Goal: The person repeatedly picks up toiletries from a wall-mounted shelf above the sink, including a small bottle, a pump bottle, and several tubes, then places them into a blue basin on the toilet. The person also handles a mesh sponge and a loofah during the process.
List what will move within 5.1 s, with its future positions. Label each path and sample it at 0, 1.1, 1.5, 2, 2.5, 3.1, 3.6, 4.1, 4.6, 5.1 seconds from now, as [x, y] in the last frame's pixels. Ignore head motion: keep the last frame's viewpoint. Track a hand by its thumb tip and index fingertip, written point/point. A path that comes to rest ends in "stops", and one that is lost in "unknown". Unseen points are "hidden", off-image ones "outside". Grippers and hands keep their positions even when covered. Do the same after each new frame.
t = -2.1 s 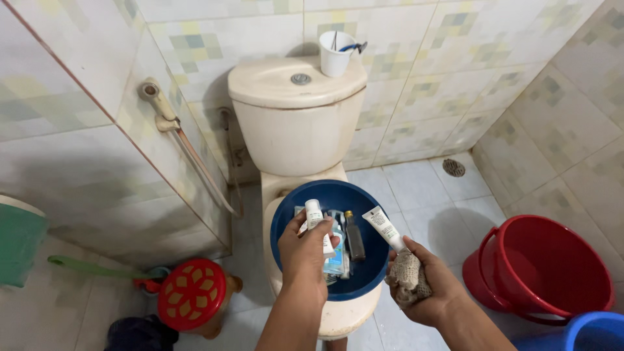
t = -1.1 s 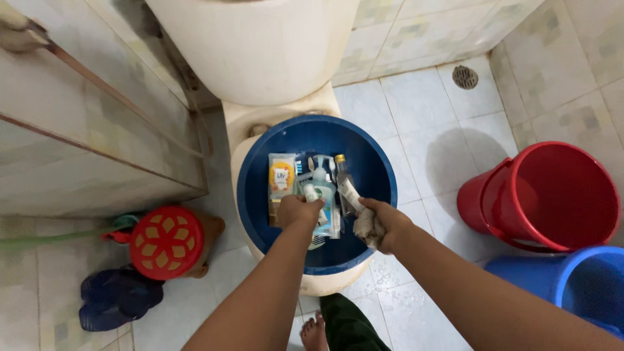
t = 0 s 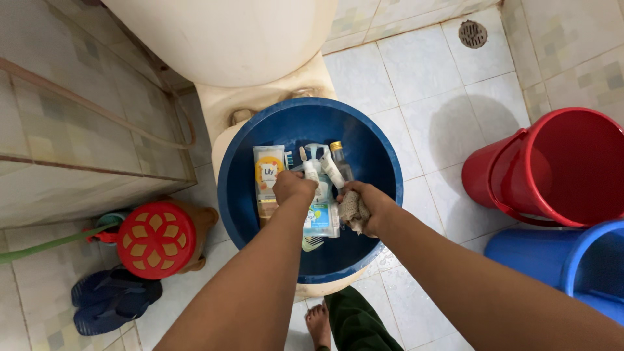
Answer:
beige mesh scrub cloth: [352, 211] [383, 219] [416, 233] [541, 299] outside outside outside hidden hidden hidden
left hand: [317, 183]/[301, 179] [320, 189]/[311, 183] [358, 195]/[345, 184] [490, 273]/[456, 237] unknown
right hand: [346, 183]/[343, 191] [380, 182]/[378, 192] [419, 188]/[412, 196] [580, 236]/[544, 232] outside outside unknown

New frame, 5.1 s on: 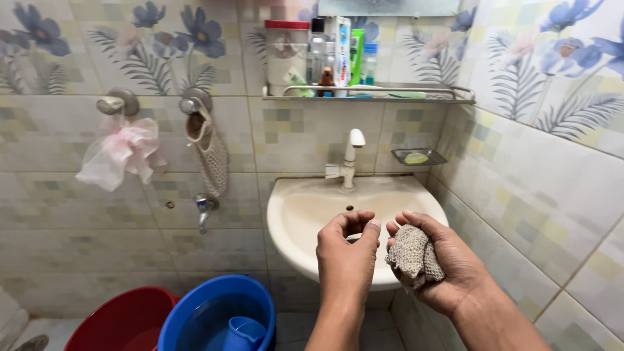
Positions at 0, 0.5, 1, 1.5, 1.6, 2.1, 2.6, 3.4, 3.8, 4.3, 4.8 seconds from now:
beige mesh scrub cloth: [413, 255] [424, 241] [394, 174] [354, 104] [351, 99] [349, 83] [348, 85] [347, 78] [350, 72] [361, 75] [376, 109]
small translucent green tube: [299, 84] [299, 84] [299, 84] [299, 84] [299, 84] [299, 84] [303, 81] [304, 56] [299, 48] [297, 61] [313, 100]
brown pumice foot scrubber: [327, 81] [327, 81] [327, 81] [327, 81] [327, 81] [327, 81] [326, 83] [323, 76] [323, 66] [328, 66] [346, 92]
left hand: [373, 221]/[370, 218] [389, 201]/[386, 199] [350, 130]/[348, 131] [304, 83]/[290, 71] [300, 82]/[285, 69] [298, 80]/[286, 77] [303, 81]/[294, 81] [308, 55]/[301, 55] [300, 45]/[293, 44] [291, 53]/[284, 54] [308, 90]/[306, 93]
right hand: [409, 213]/[404, 218] [422, 204]/[418, 209] [389, 141]/[389, 146] [344, 81]/[347, 87] [338, 75]/[344, 81] [330, 75]/[343, 69] [330, 85]/[343, 78] [329, 74]/[339, 70] [331, 60]/[342, 58] [344, 58]/[351, 56] [363, 86]/[368, 86]

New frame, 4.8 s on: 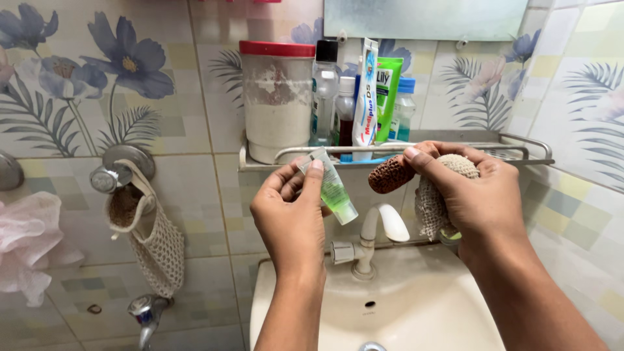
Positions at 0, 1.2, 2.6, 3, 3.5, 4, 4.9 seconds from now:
beige mesh scrub cloth: [441, 193] outside outside outside hidden hidden hidden
small translucent green tube: [331, 186] outside hidden hidden hidden hidden hidden
brown pumice foot scrubber: [394, 173] outside outside outside hidden hidden hidden
left hand: [316, 161]/[310, 160] outside/[340, 346] unknown
right hand: [416, 154]/[419, 150] [473, 350]/[458, 350] outside outside unknown

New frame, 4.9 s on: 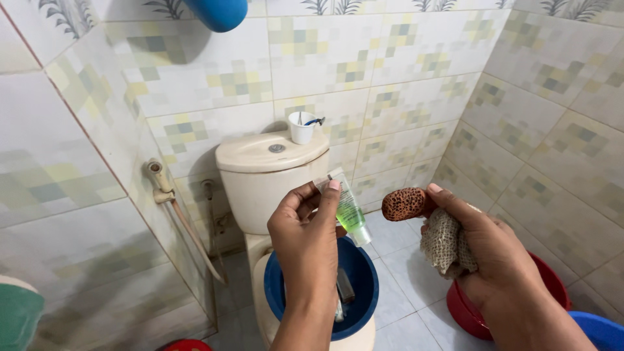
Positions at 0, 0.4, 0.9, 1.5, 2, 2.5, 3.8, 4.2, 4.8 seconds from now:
beige mesh scrub cloth: [447, 243] [410, 246] [375, 260] [360, 273] [344, 290] [339, 298] [338, 303] [339, 303] [340, 296]
small translucent green tube: [346, 208] [305, 218] [283, 231] [288, 258] [291, 276] [294, 278] [295, 280] [299, 275] [299, 275]
brown pumice foot scrubber: [408, 204] [376, 212] [349, 240] [340, 268] [330, 292] [328, 301] [328, 305] [326, 298] [325, 280]
left hand: [334, 178]/[334, 189] [300, 196]/[300, 199] [284, 227]/[283, 230] [287, 262]/[281, 264] [293, 281]/[287, 281] [297, 286]/[291, 286] [294, 295]/[290, 293] [291, 294]/[289, 293] [296, 289]/[292, 289]
right hand: [437, 186]/[430, 201] [400, 198]/[396, 210] [363, 227]/[362, 235] [345, 255]/[357, 258] [328, 285]/[337, 283] [324, 296]/[335, 290] [323, 297]/[334, 296] [325, 299]/[334, 296] [326, 287]/[333, 285]

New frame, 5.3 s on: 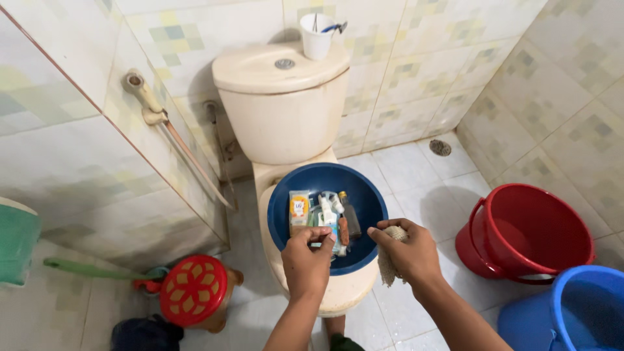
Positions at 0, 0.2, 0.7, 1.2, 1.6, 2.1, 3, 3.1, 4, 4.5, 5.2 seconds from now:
beige mesh scrub cloth: [391, 253] [411, 253] [492, 257] outside outside outside hidden hidden hidden hidden hidden
left hand: [333, 235]/[329, 233] [349, 228]/[346, 225] [432, 200]/[430, 207] [610, 207]/[580, 224] outside unknown
right hand: [370, 231]/[380, 231] [392, 228]/[401, 227] [469, 214]/[471, 218] outside/[608, 232] outside outside unknown

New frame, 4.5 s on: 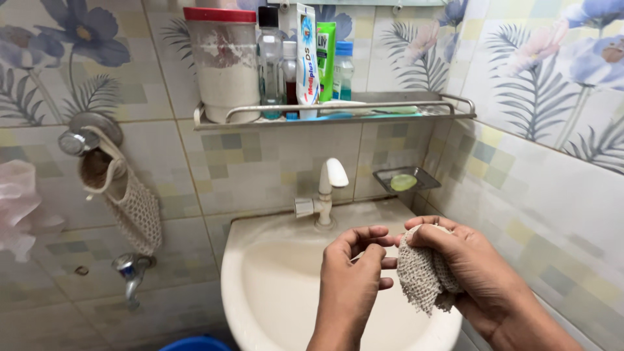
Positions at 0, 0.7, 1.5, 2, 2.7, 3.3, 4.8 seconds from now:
beige mesh scrub cloth: [425, 271] [389, 158] [340, 106] [338, 103] [350, 89] [358, 127] [384, 236]
white Mediplus toothpaste tube: [308, 62] [308, 62] [305, 47] [308, 50] [321, 17] [317, 72] [329, 189]
left hand: [376, 246]/[385, 234] [325, 133]/[335, 150] [302, 77]/[290, 72] [307, 83]/[298, 78] [313, 51]/[308, 48] [316, 80]/[307, 83] [326, 194]/[317, 194]
right hand: [413, 231]/[404, 227] [378, 123]/[384, 134] [321, 82]/[320, 75] [321, 80]/[317, 74] [335, 60]/[328, 54] [341, 94]/[335, 99] [363, 204]/[357, 203]

